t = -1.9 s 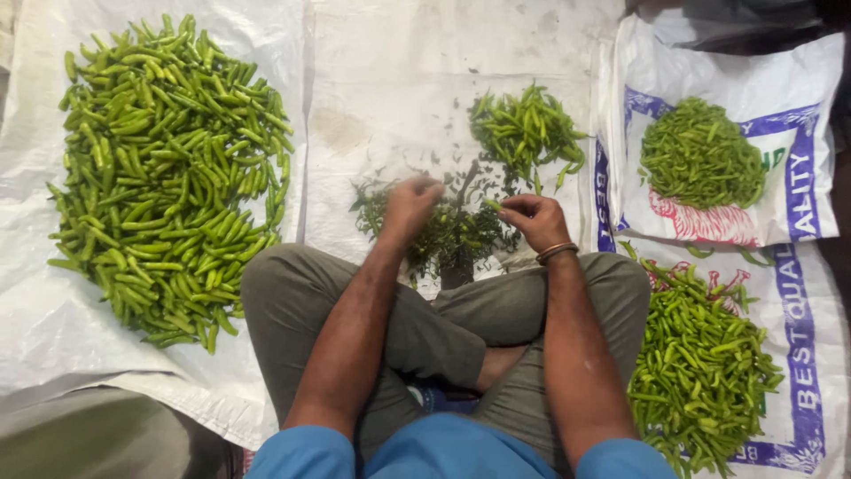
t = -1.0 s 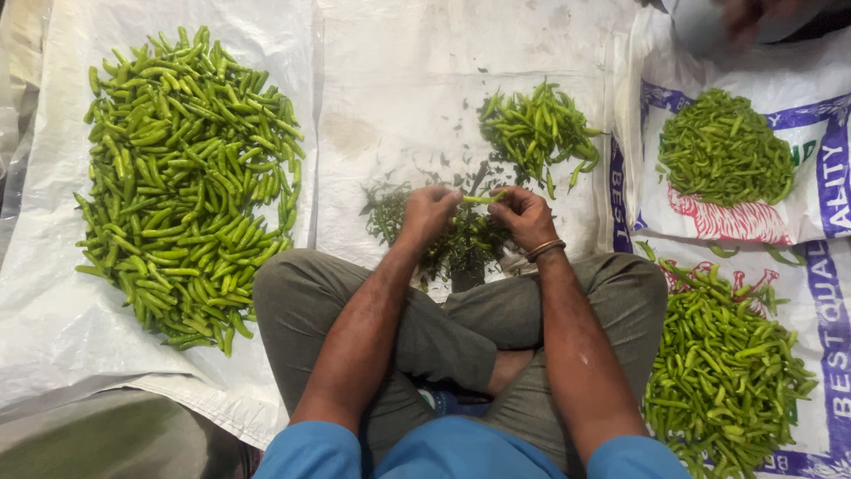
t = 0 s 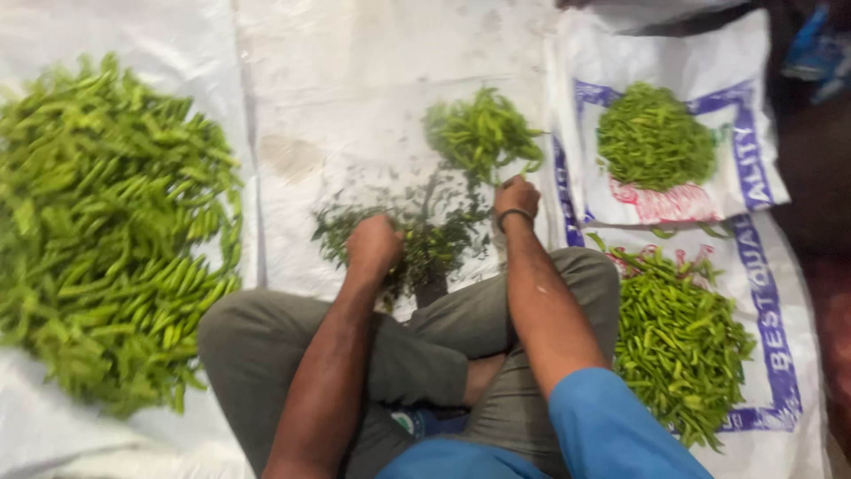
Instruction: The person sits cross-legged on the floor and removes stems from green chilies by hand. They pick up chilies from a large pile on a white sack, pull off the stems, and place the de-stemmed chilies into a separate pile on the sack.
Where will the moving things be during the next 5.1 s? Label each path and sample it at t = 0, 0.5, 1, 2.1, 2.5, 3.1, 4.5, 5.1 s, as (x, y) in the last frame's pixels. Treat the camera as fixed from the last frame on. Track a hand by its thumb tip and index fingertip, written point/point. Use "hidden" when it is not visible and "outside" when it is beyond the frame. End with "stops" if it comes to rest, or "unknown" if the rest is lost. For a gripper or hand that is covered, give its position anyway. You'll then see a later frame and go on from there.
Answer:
small pile of green chilies: (483, 133) (483, 133) (483, 133) (483, 133) (483, 133) (483, 133) (461, 137) (444, 136)
green chili: hidden hidden (513, 198) (445, 212) hidden hidden hidden hidden
left hand: (401, 234)/(391, 231) (437, 218)/(437, 218) (421, 222)/(419, 228) (421, 229)/(416, 235) (408, 240)/(397, 237) (432, 219)/(428, 204) (375, 226)/(375, 227) (384, 220)/(382, 217)
right hand: (496, 185)/(503, 186) (448, 231)/(443, 230) (499, 195)/(490, 192) (432, 217)/(429, 217) (546, 154)/(548, 149) (480, 178)/(486, 174) (477, 136)/(509, 103) (455, 167)/(461, 143)

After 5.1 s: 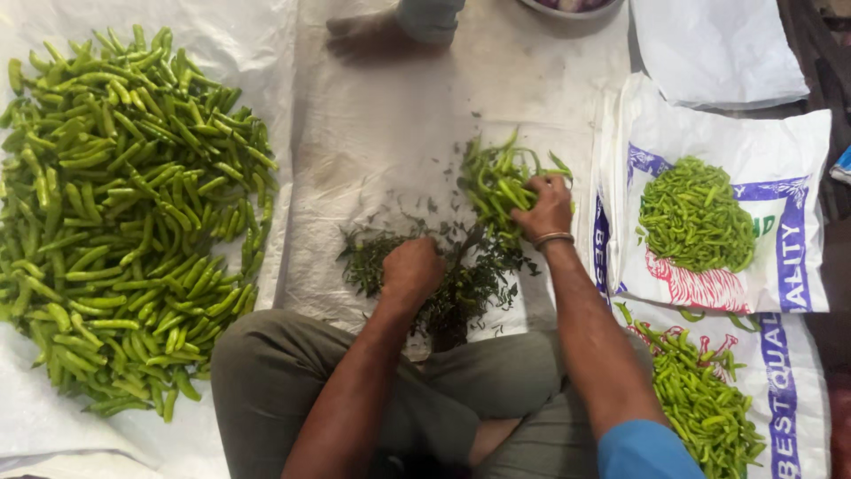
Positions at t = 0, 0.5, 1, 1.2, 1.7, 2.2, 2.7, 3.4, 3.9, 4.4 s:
small pile of green chilies: (511, 181) (497, 193) (496, 195) (501, 207) (508, 208) stops
left hand: (437, 261)/(433, 254) (442, 264)/(435, 261) (444, 265)/(435, 263) (449, 268)/(438, 265) (448, 267)/(438, 262) (449, 260)/(440, 256) (464, 270)/(452, 266) (445, 266)/(432, 262) (447, 263)/(438, 261) (454, 265)/(442, 261)
right hand: (515, 215)/(525, 191) (529, 160)/(539, 145) (475, 169)/(488, 158) (511, 205)/(513, 189) (563, 160)/(567, 148) (487, 157)/(490, 160) (545, 220)/(533, 203) (531, 191)/(530, 191) (485, 160)/(488, 159) (480, 141)/(490, 146)

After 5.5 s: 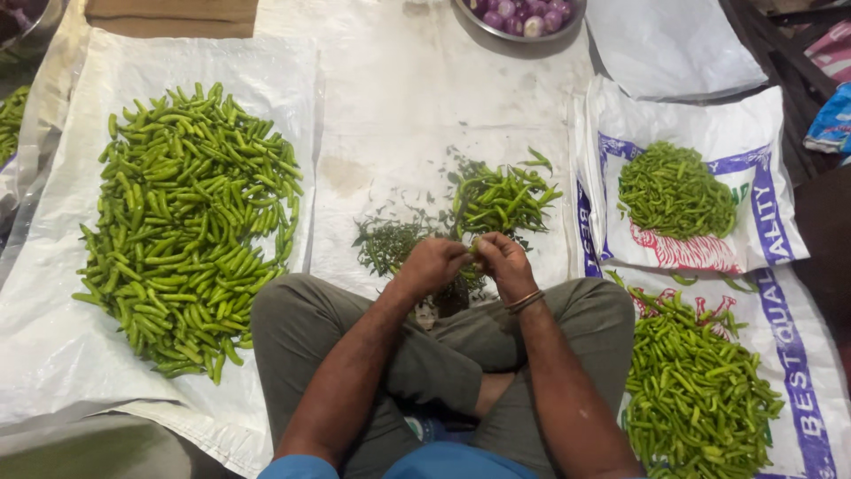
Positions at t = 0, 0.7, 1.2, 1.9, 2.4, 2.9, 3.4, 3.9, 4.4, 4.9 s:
green chili: hidden hidden hidden (479, 247) (477, 245) (458, 245) hidden hidden hidden hidden
left hand: (469, 258)/(462, 259) (467, 225)/(462, 189) (461, 367)/(478, 336) (446, 242)/(444, 240) (447, 244)/(448, 245) (458, 256)/(458, 241) (434, 236)/(432, 234) (413, 215)/(411, 211) (437, 234)/(433, 232) (441, 244)/(439, 245)
right hand: (481, 241)/(478, 242) (542, 209)/(550, 213) (543, 239)/(543, 243) (500, 242)/(497, 240) (497, 243)/(495, 243) (479, 247)/(476, 245) (477, 243)/(479, 243) (503, 228)/(509, 227) (461, 245)/(462, 242) (466, 238)/(467, 240)

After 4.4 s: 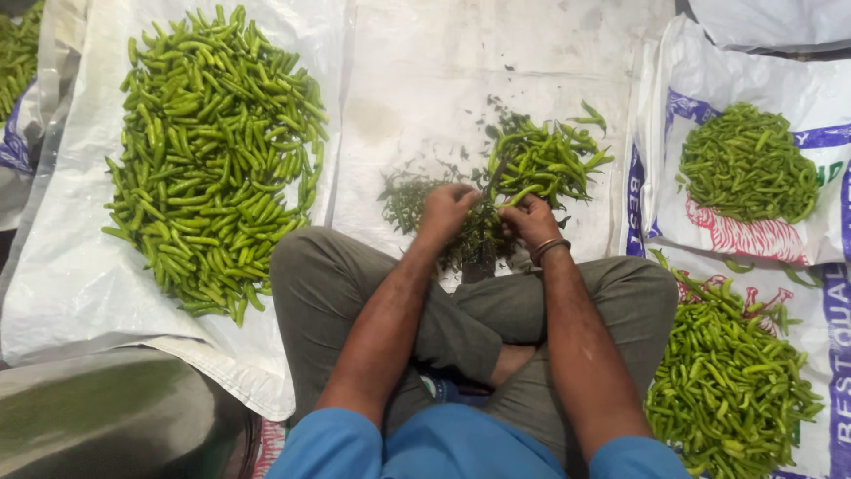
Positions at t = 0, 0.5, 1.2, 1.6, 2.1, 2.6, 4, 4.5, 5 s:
green chili: (515, 200) (501, 206) (493, 202) (492, 207) hidden hidden hidden hidden hidden
green chili: hidden hidden hidden hidden hidden (588, 176) (501, 203) (475, 210) hidden
left hand: (476, 196)/(471, 193) (479, 207)/(477, 207) (489, 210)/(490, 199) (487, 209)/(488, 203) (386, 147)/(392, 150) (448, 173)/(450, 174) (464, 210)/(464, 212) (484, 217)/(485, 204) (423, 154)/(429, 159)
right hand: (501, 210)/(503, 206) (507, 202)/(508, 204) (513, 203)/(504, 199) (507, 203)/(505, 204) (566, 161)/(570, 164) (571, 185)/(569, 181) (506, 201)/(509, 214) (500, 208)/(498, 204) (588, 181)/(582, 180)

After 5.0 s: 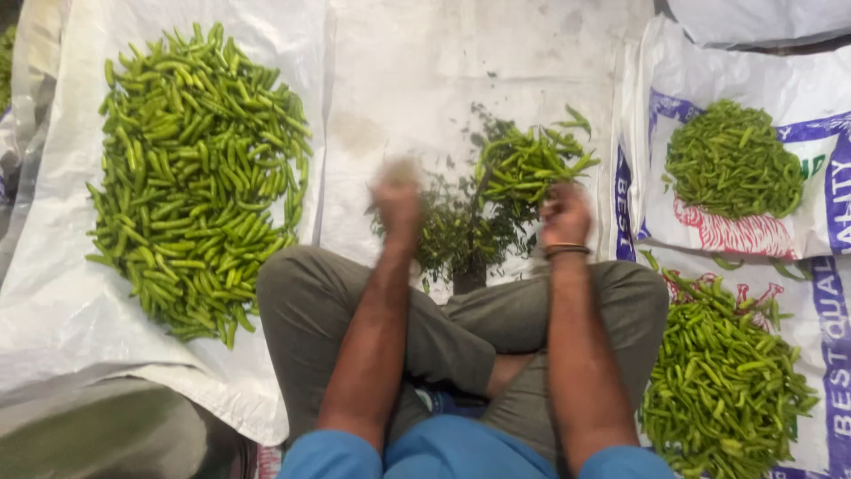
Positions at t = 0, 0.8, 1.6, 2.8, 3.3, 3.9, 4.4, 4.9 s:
left hand: (403, 163)/(409, 168) (460, 202)/(457, 192) (433, 224)/(426, 220) (454, 230)/(448, 235) (465, 220)/(468, 210) (451, 224)/(451, 232) (396, 166)/(401, 167) (420, 175)/(425, 179)
right hand: (566, 182)/(560, 181) (518, 201)/(517, 197) (526, 193)/(525, 182) (493, 220)/(495, 223) (486, 219)/(483, 212) (490, 220)/(491, 220) (554, 168)/(556, 165) (586, 166)/(583, 165)

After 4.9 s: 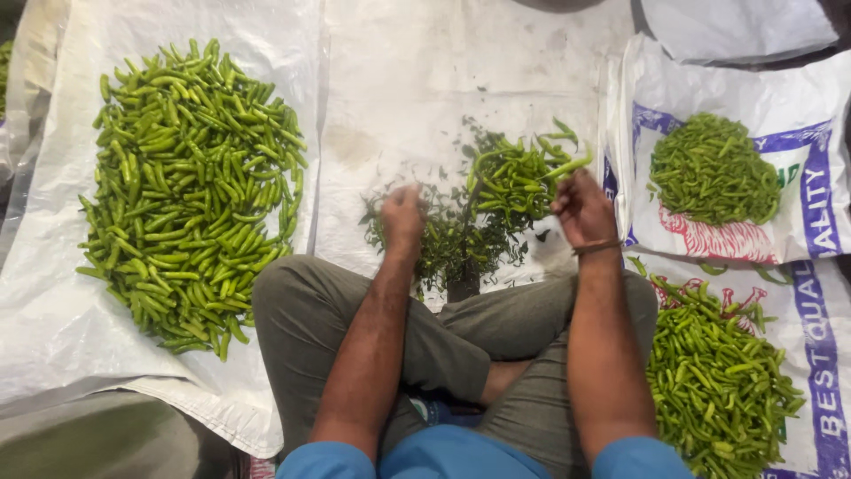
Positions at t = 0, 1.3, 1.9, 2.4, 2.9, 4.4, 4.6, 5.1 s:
green chili: (569, 166) (462, 228) hidden hidden hidden hidden hidden hidden
left hand: (415, 188)/(420, 191) (470, 230)/(470, 221) (334, 173)/(344, 164) (401, 183)/(405, 187) (406, 185)/(411, 189) (481, 224)/(483, 231) (479, 217)/(480, 225) (452, 206)/(450, 206)
right hand: (576, 177)/(574, 176) (486, 220)/(482, 218) (606, 182)/(591, 180) (552, 179)/(552, 176) (554, 183)/(563, 174) (517, 209)/(512, 194) (521, 213)/(517, 199) (495, 222)/(495, 219)

